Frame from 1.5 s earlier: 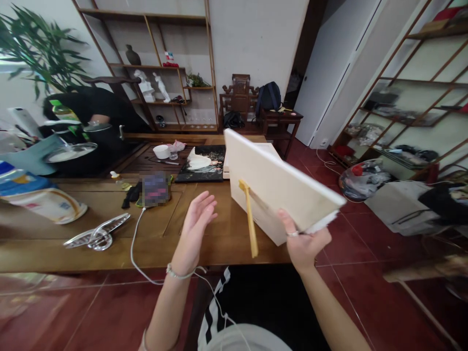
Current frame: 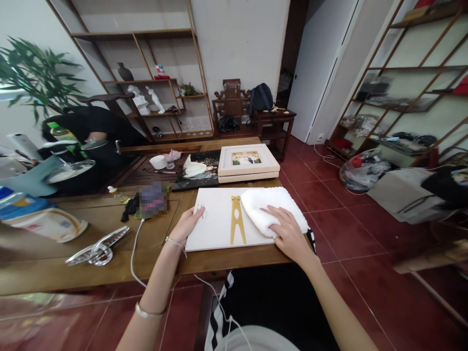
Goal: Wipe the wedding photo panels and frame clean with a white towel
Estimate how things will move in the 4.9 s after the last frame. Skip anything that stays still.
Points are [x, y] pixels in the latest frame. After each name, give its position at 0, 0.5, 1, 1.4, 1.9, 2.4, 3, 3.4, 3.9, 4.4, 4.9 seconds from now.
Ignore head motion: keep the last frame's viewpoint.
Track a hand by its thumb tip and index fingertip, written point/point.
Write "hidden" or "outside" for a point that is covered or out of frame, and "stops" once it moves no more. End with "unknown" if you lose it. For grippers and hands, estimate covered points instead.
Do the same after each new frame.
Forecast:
white fluffy towel: [272, 210] [270, 210] [270, 209] [268, 200] [271, 223] [261, 194] [260, 241] [248, 195] [250, 224] [247, 191] [239, 237]
left hand: [210, 208]/[208, 209] [217, 218]/[203, 210] [214, 223]/[210, 212] [211, 225]/[212, 212] [208, 223]/[210, 211] [210, 222]/[213, 211] [210, 222]/[213, 211] [209, 222]/[212, 211] [212, 215]/[215, 204] [209, 215]/[214, 206] [207, 215]/[214, 206]
right hand: [281, 234]/[266, 234] [278, 235]/[261, 234] [278, 235]/[261, 234] [273, 219]/[257, 213] [281, 252]/[261, 252] [261, 208]/[246, 201] [264, 273]/[252, 277] [258, 214]/[239, 205] [253, 249]/[237, 253] [247, 205]/[230, 199] [239, 264]/[230, 269]

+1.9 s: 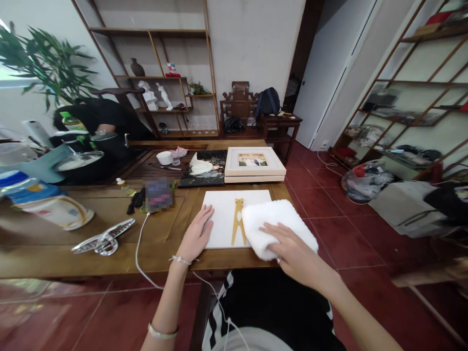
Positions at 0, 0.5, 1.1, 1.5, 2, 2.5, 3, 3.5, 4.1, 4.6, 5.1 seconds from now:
white fluffy towel: [276, 226] [267, 196] [264, 243] [255, 196] [255, 226] [253, 192] [244, 238] [246, 202] [245, 237] [226, 194] [273, 197]
left hand: [213, 221]/[215, 210] [215, 221]/[218, 210] [215, 221]/[218, 210] [214, 220]/[217, 210] [217, 214]/[220, 203] [214, 214]/[220, 205] [213, 213]/[219, 206] [212, 212]/[216, 201] [219, 215]/[223, 208] stops
right hand: [286, 256]/[265, 254] [266, 211]/[252, 203] [268, 276]/[255, 278] [263, 217]/[245, 206] [257, 251]/[241, 253] [253, 207]/[236, 200] [243, 264]/[234, 268] [245, 215]/[230, 215] [279, 243]/[257, 254] [226, 207]/[212, 210] [280, 214]/[261, 208]

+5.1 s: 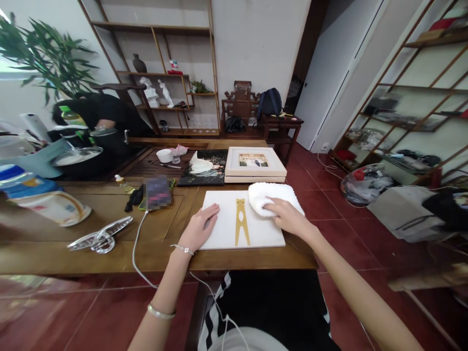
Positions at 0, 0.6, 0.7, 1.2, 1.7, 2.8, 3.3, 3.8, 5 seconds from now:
white fluffy towel: [273, 199] [274, 217] [271, 205] [281, 237] [268, 199] [255, 193] [253, 235] [249, 197] [231, 218]
left hand: [218, 216]/[222, 210] [218, 216]/[223, 211] [218, 216]/[223, 210] [218, 216]/[223, 210] [218, 216]/[223, 210] [217, 216]/[222, 209] [218, 216]/[222, 210] [217, 215]/[219, 206] [209, 213]/[216, 197]
right hand: [280, 216]/[260, 210] [286, 237]/[263, 235] [279, 224]/[258, 218] [299, 265]/[270, 266] [277, 214]/[256, 211] [253, 209]/[238, 201] [246, 266]/[235, 264] [238, 215]/[230, 207] [223, 245]/[218, 245]

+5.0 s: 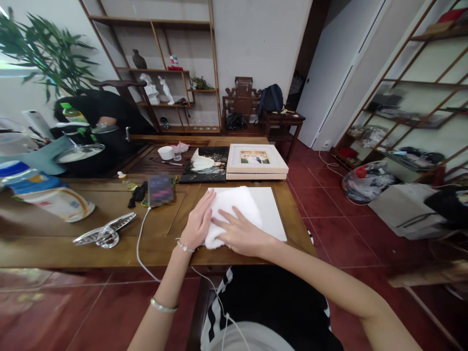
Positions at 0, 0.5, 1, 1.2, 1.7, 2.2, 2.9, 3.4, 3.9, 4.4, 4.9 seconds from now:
white fluffy towel: [233, 214] [253, 210] [224, 192] [245, 191] [276, 210] [270, 192] [281, 238] [265, 191] [282, 243] [260, 190] [260, 239]
left hand: [211, 209]/[218, 193] [220, 213]/[225, 206] stops
right hand: [225, 241]/[220, 240] [257, 220]/[253, 219] [221, 205]/[208, 206] [247, 201]/[228, 200] [286, 227]/[263, 228] [277, 206]/[257, 204] [301, 262]/[268, 263] [269, 207]/[250, 202] [306, 273]/[273, 274] [261, 206]/[243, 199] [274, 271]/[245, 268]

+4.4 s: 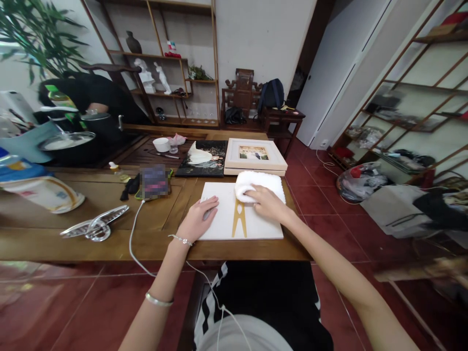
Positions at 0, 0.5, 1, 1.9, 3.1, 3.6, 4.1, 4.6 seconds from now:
white fluffy towel: [259, 186] [257, 236] [247, 190] [246, 186] [229, 209] [257, 206] [225, 188] [271, 192]
left hand: [218, 210]/[222, 205] [218, 210]/[222, 205] [217, 208]/[222, 201] [216, 208]/[219, 200] [204, 205]/[213, 188] [218, 211]/[223, 202] stops
right hand: [259, 203]/[242, 196] [271, 267]/[242, 264] [239, 208]/[228, 202] [235, 200]/[227, 195] [221, 239]/[212, 237] [265, 217]/[256, 209] [221, 198]/[209, 199] [279, 206]/[257, 201]

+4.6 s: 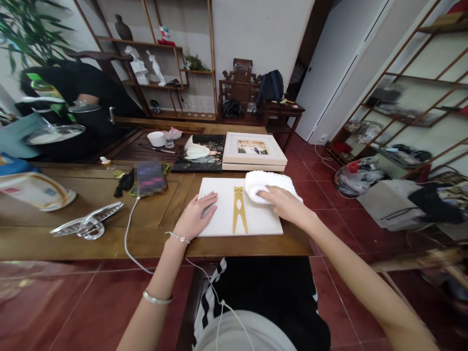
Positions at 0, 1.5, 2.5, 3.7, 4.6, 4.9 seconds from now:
white fluffy towel: [271, 187] [276, 222] [249, 216] [248, 186] [262, 182] [228, 169]
right hand: [278, 202]/[256, 196] [299, 246]/[266, 245] [243, 246]/[230, 238] [232, 200]/[226, 194] [264, 196]/[263, 174] [243, 187]/[220, 181]

